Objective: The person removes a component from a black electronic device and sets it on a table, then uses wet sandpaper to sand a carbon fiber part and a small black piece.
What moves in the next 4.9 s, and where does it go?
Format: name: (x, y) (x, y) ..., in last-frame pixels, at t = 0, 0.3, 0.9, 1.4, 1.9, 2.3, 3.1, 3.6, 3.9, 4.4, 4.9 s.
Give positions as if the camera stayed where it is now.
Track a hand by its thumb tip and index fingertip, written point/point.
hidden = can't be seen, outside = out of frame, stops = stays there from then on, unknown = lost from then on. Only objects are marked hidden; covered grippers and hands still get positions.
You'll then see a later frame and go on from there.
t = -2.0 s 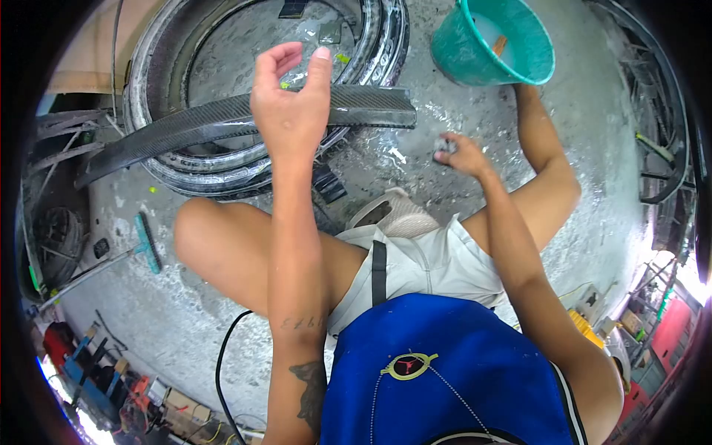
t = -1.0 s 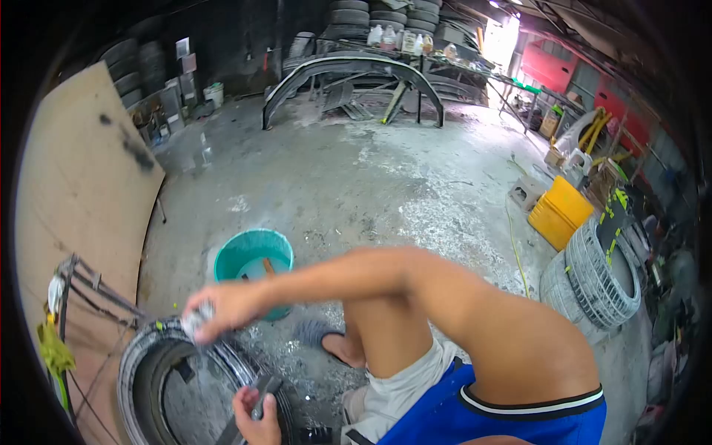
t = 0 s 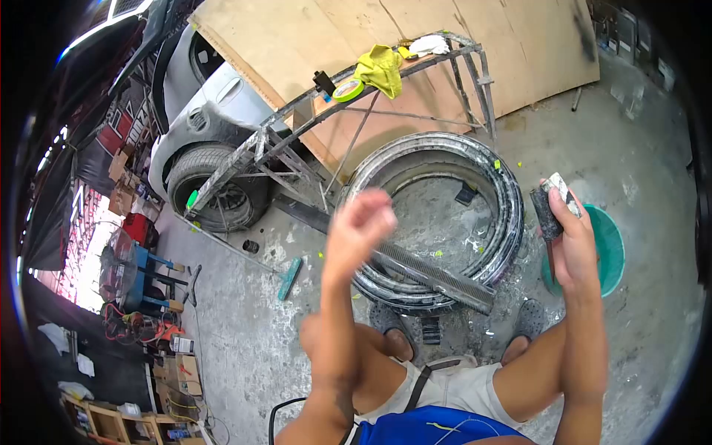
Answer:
gray and white sanding block: (554, 205) (556, 189) (556, 182) (511, 179) (500, 190) (500, 193) (497, 199) (494, 199) (494, 199) (495, 237) hidden
black electronic device body: (324, 83) (320, 78) (305, 55) (178, 275) (221, 383) (185, 334) (218, 309) (220, 305) (214, 304) (176, 309) (144, 294)
black cartridge with mouthpiece: hidden hidden hidden (389, 392) hidden hidden hidden hidden hidden hidden (221, 353)
left hand: (395, 214)/(388, 202) (327, 75)/(295, 73) (309, 50)/(300, 54) (343, 323)/(356, 351) (323, 427)/(309, 436) (252, 402)/(226, 393) (266, 394)/(253, 379) (270, 399)/(257, 375) (266, 388)/(253, 368) (224, 381)/(217, 358) (223, 344)/(210, 327)
right hand: (555, 184)/(542, 176) (560, 175)/(555, 171) (562, 171)/(559, 171) (510, 163)/(505, 165) (501, 170)/(495, 171) (502, 176)/(499, 179) (500, 182)/(497, 182) (496, 181)/(493, 182) (496, 181)/(492, 181) (497, 244)/(500, 226) (495, 245)/(502, 203)

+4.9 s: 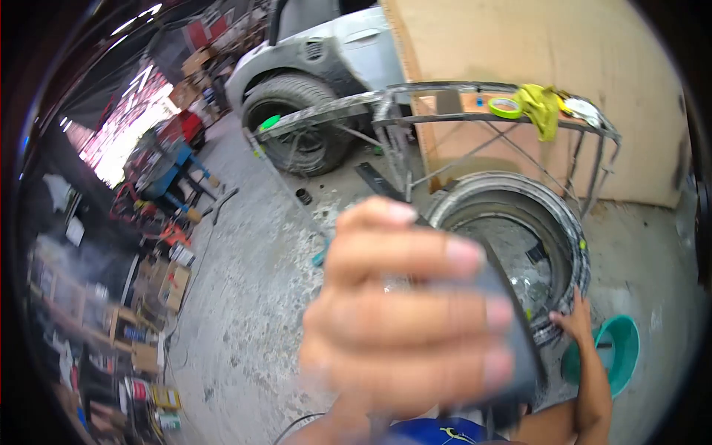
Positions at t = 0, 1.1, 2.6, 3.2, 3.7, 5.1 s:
black electronic device body: (489, 317) (525, 234) (499, 241) (492, 216) (503, 184) (414, 171)
black cartridge with mouthpiece: (503, 414) (548, 236) (586, 208) (621, 140) (562, 86) hidden
left hand: (472, 393)/(470, 368) (524, 251)/(532, 213) (504, 221)/(506, 196) (477, 193)/(479, 167) (474, 170)/(460, 132) (400, 133)/(394, 120)
right hand: (555, 315)/(577, 283) (558, 240)/(566, 231) (610, 238)/(610, 176) (643, 167)/(618, 110) (570, 93)/(572, 76) (424, 101)/(408, 89)

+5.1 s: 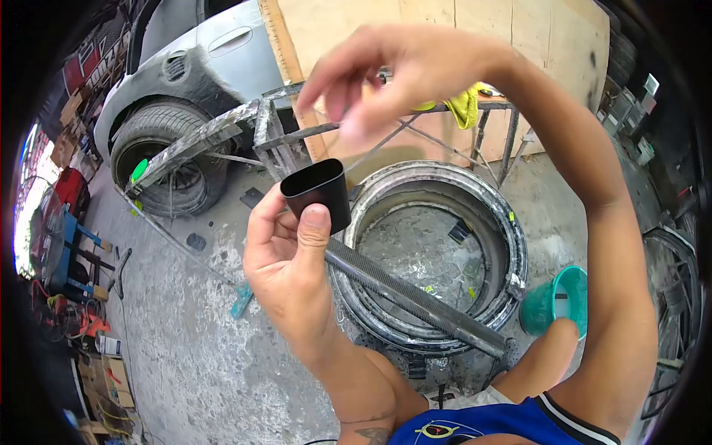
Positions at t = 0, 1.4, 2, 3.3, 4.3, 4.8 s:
black electronic device body: (317, 198) (416, 81) stops
left hand: (323, 204)/(302, 174) (305, 210)/(282, 192) (400, 212)/(372, 187) (506, 354)/(497, 330) (502, 370)/(503, 351) (433, 331)/(454, 297)
right hand: (352, 135)/(316, 111) (411, 57)/(427, 54) (556, 266)/(558, 258) (530, 322)/(531, 313) (530, 316)/(531, 303) (531, 317)/(532, 305)

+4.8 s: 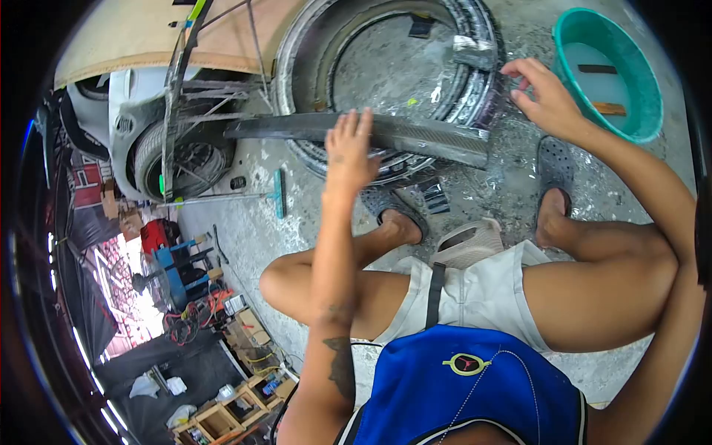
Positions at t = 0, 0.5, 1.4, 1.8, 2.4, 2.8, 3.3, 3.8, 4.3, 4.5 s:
long carbon fiber trim part: (362, 130) (362, 131) (394, 121) (388, 134) (398, 134) stops
dark sandpaper piece with yellow edge: hidden hidden hidden hidden hidden (577, 59) (576, 70) (568, 84) (569, 1) (472, 0)
left hand: (375, 155)/(367, 105) (364, 147)/(376, 99) (401, 92)/(378, 81) (395, 87)/(378, 88) (392, 91)/(382, 91) (391, 90)/(383, 91) stops
right hand: (520, 92)/(508, 71) (532, 93)/(525, 72) (590, 34)/(590, 32) (563, 77)/(559, 77) (586, 102)/(580, 95) (590, 58)/(584, 54) (594, 72)/(590, 62) (575, 102)/(571, 93) (560, 19)/(556, 13) (497, 12)/(493, 9)

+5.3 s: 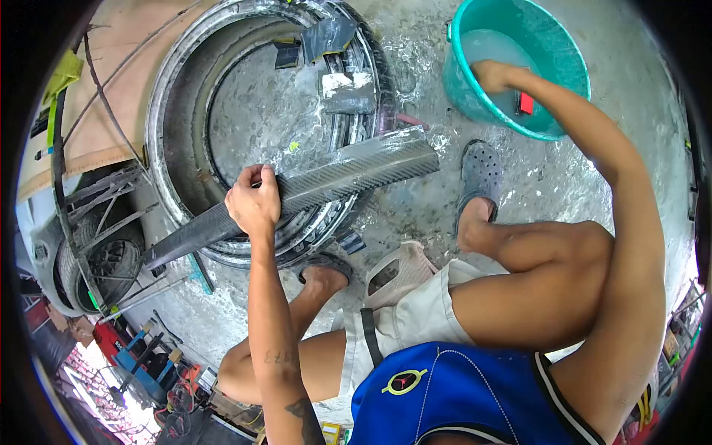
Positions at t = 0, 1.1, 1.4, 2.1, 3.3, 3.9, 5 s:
long carbon fiber trim part: (291, 191) (288, 191) (287, 186) (264, 172) stops
black wet sandpaper sheet: hidden (522, 57) (507, 34) (311, 176) (164, 244) (330, 210) (508, 173)
dark wet sandpaper piece: hidden (494, 68) (481, 75) (481, 75) hidden hidden hidden
thin reddish-brown sanding stick: (411, 121) (411, 121) (411, 121) (411, 121) (442, 118) (386, 280) (493, 252)
left hand: (265, 165)/(262, 168) (264, 164)/(259, 166) (262, 163)/(250, 160) (298, 210)/(287, 196) (137, 256)/(137, 236) (303, 233)/(301, 211) (502, 149)/(483, 101)
right hand: (482, 88)/(476, 82) (513, 53)/(504, 44) (511, 33)/(502, 19) (504, 32)/(492, 15) (434, 122)/(439, 102) (431, 224)/(367, 213) (524, 182)/(474, 203)

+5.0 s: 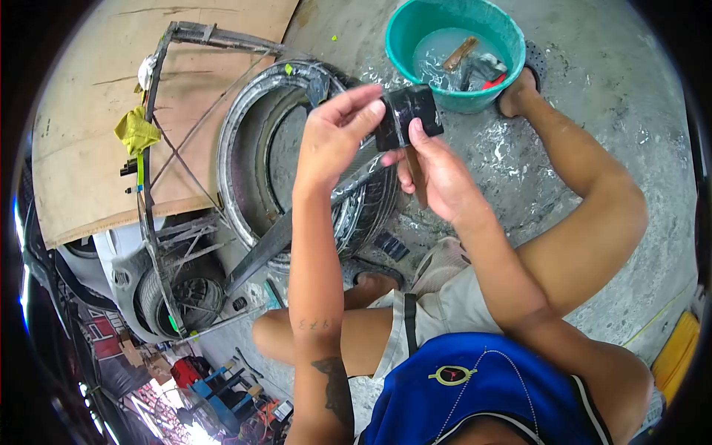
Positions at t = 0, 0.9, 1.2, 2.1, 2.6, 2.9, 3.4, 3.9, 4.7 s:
black wet sandpaper sheet: (406, 117) (260, 183) (281, 176) (342, 183) (345, 196) (347, 204) (356, 200) (445, 139) (383, 166)
thin reddish-brown sanding stick: (416, 172) (382, 187) (378, 190) (392, 217) (391, 229) hidden hidden hidden hidden
left hand: (381, 103)/(372, 85) (239, 188)/(230, 178) (254, 185)/(245, 170) (332, 187)/(320, 160) (338, 205)/(324, 179) (332, 220)/(307, 200) (332, 209)/(324, 197) (326, 180)/(320, 196) (326, 182)/(321, 200)
right hand: (417, 115)/(394, 147) (371, 200)/(350, 159) (370, 202)/(351, 163) (371, 186)/(358, 187) (363, 199)/(354, 202) (349, 221)/(343, 219) (351, 219)/(353, 210) (435, 153)/(439, 145) (391, 176)/(379, 165)

